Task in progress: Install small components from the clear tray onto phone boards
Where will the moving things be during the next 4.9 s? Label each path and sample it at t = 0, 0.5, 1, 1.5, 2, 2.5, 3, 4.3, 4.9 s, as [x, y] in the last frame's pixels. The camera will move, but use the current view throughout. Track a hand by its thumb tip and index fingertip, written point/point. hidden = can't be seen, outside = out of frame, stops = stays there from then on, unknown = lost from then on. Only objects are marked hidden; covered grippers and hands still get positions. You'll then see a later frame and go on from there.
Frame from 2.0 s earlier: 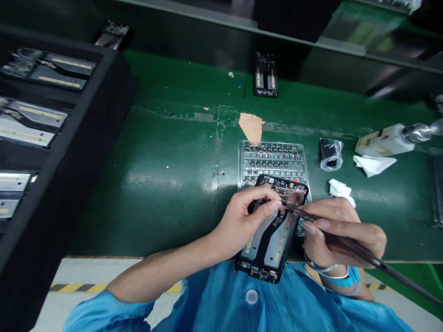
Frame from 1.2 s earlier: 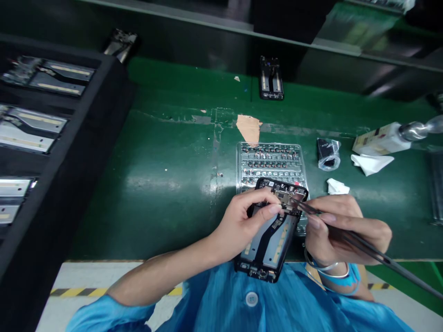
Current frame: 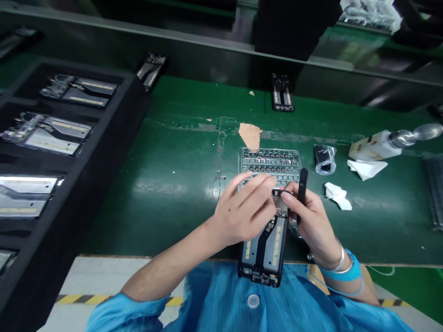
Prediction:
black phone assembly with exposed board: [265, 238] [266, 236] [271, 233] [269, 237] [279, 203] [266, 224] [266, 221] [268, 228] [270, 229]
black tweezers: [301, 192] [297, 193] [302, 189] [302, 192] [325, 188] [340, 202] [343, 203] [332, 193] [339, 196]
left hand: [267, 201]/[273, 205] [276, 205]/[279, 202] [276, 201]/[272, 193] [275, 200]/[271, 203] [287, 228]/[290, 180] [257, 200]/[307, 221] [254, 204]/[300, 219] [267, 213]/[304, 219] [260, 206]/[303, 223]
right hand: [281, 194]/[286, 204] [278, 195]/[281, 202] [283, 193]/[286, 200] [275, 201]/[285, 206] [302, 185]/[302, 189] [302, 198]/[300, 200] [303, 199]/[301, 203] [304, 188]/[306, 205] [311, 189]/[311, 209]

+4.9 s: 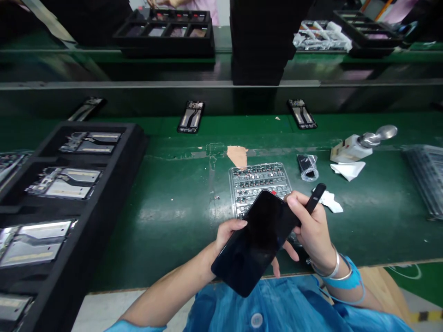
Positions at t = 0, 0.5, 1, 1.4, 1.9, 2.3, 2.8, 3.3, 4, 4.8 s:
black phone assembly with exposed board: [256, 242] [256, 240] [265, 233] [279, 190] [287, 99] [278, 94] stops
black phone assembly with exposed board: [302, 113] [302, 113] [302, 113] [302, 113] [302, 113] [349, 92] [304, 77] [166, 185] [166, 232] [223, 252]
black phone assembly with exposed board: [191, 115] [191, 115] [191, 115] [191, 115] [191, 115] [222, 98] [189, 147] [170, 179] stops
black tweezers: [312, 202] [316, 203] [327, 203] [315, 207] [320, 202] stops
left hand: [246, 221]/[290, 231] [246, 224]/[291, 229] [254, 208]/[294, 238] [252, 193]/[250, 176] [261, 107]/[258, 108] [220, 115]/[213, 111] [193, 162]/[182, 154] [175, 165]/[179, 159] [167, 198]/[167, 175] [248, 208]/[251, 186]
right hand: [288, 198]/[293, 217] [289, 200]/[293, 217] [301, 195]/[303, 213] [319, 209]/[316, 206] [314, 129]/[315, 124] [318, 120]/[330, 120] [288, 116]/[297, 112] [222, 177]/[220, 165] [220, 195]/[214, 193] [261, 197]/[260, 198]

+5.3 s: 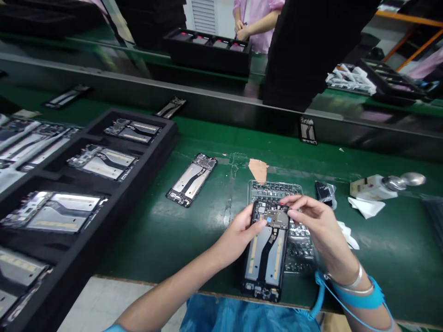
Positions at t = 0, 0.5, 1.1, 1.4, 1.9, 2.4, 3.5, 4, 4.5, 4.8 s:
black phone assembly with exposed board: [267, 250] [266, 221] [254, 230] [251, 229] [249, 205] [272, 132] [305, 132] stops
black phone assembly with exposed board: [192, 179] [192, 179] [192, 179] [192, 179] [192, 179] [192, 179] [238, 209] [287, 259] stops
tiny black camera component: [287, 211] [280, 208] [299, 205] [297, 204] [311, 209] [323, 213] [302, 219] [296, 218] [285, 211] hidden
left hand: [271, 221]/[275, 204] [273, 241]/[273, 200] [238, 208]/[282, 220] [236, 210]/[280, 212] [265, 196]/[264, 176] [273, 122]/[267, 109] [246, 192]/[234, 180] [289, 239]/[284, 217] [285, 237]/[278, 212] [287, 238]/[282, 216]
right hand: [288, 211]/[292, 214] [281, 210]/[284, 211] [300, 203]/[302, 208] [299, 203]/[302, 210] [311, 207]/[313, 210] [329, 210]/[327, 218] [304, 221]/[305, 221] [301, 223]/[302, 221] [292, 223]/[289, 210] [300, 216]/[298, 199]

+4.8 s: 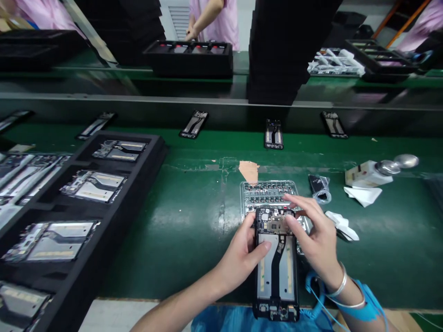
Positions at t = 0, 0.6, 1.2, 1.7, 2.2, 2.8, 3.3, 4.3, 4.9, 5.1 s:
black phone assembly with exposed board: [276, 263] [272, 263] [265, 267] [256, 270] [276, 230] [264, 247] [274, 226] [271, 132] stops
tiny black camera component: hidden hidden hidden hidden hidden hidden hidden [263, 242] [271, 226] [272, 225]
left hand: [275, 241]/[271, 218] [276, 241]/[272, 230] [271, 232]/[268, 232] [270, 228]/[255, 237] [277, 257]/[284, 217] [251, 229]/[293, 236] [256, 223]/[261, 218] [240, 176]/[244, 172] [274, 224]/[263, 237] [275, 228]/[267, 235]
right hand: [289, 215]/[284, 198] [279, 219]/[284, 225] [275, 224]/[282, 232] [270, 231]/[278, 238] [301, 210]/[289, 195] [288, 224]/[288, 228] [322, 230]/[309, 213] [268, 242]/[267, 246] [270, 230]/[274, 235] [271, 228]/[277, 233]

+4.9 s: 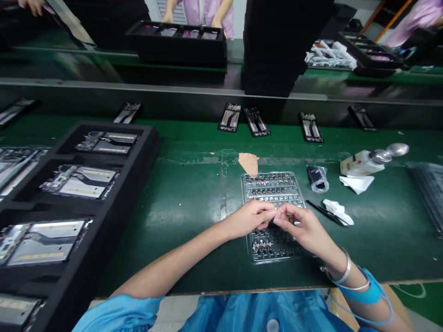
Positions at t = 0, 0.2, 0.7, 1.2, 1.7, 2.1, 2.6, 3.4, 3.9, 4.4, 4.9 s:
black phone assembly with exposed board: [230, 117] [230, 117] [230, 117] [230, 117] [230, 117] [230, 117] [230, 117] [230, 117] [230, 117] [265, 115] [262, 119]
tiny black camera component: [275, 215] [276, 214] [276, 210] [277, 213] [271, 211] [276, 213] [277, 210] [271, 204] [267, 194] [264, 188] [247, 169]
left hand: [279, 213]/[268, 225] [279, 217]/[271, 224] [278, 210]/[275, 217] [280, 212]/[277, 222] [274, 209]/[269, 219] [279, 212]/[275, 223] [279, 209]/[275, 220] [273, 201]/[272, 212] [269, 191]/[268, 202] [265, 184]/[265, 197] [246, 167]/[248, 174]
right hand: [275, 218]/[278, 223] [275, 216]/[280, 221] [291, 214]/[289, 216] [279, 217]/[278, 215] [321, 189]/[318, 191] [322, 189]/[320, 188] [284, 215]/[280, 213] [282, 214]/[271, 206] [283, 185]/[276, 176] [258, 131]/[272, 122] [269, 129]/[275, 118]

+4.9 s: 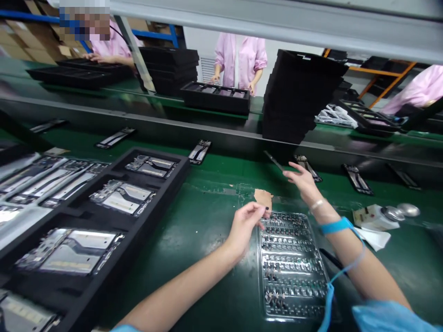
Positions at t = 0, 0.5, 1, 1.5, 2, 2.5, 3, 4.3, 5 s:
black phone assembly with exposed board: [278, 165] [305, 267] [314, 302] [316, 296] [314, 290] [310, 293] [301, 291] [312, 274] [314, 276]
tiny black camera component: [267, 209] [294, 253] [293, 244] hidden hidden hidden hidden hidden hidden
left hand: [267, 207]/[267, 213] [299, 251]/[293, 258] [287, 244]/[294, 247] [290, 256]/[295, 254] [297, 253]/[291, 241] [301, 258]/[295, 256] [292, 254]/[285, 254] [279, 254]/[319, 284] [286, 263]/[322, 283]
right hand: [283, 173]/[288, 164] [314, 232]/[304, 221] [306, 249]/[294, 243] [302, 252]/[291, 247] [307, 248]/[297, 248] [298, 255]/[298, 266] [293, 256]/[296, 268] [321, 258]/[319, 260] [322, 250]/[323, 270]

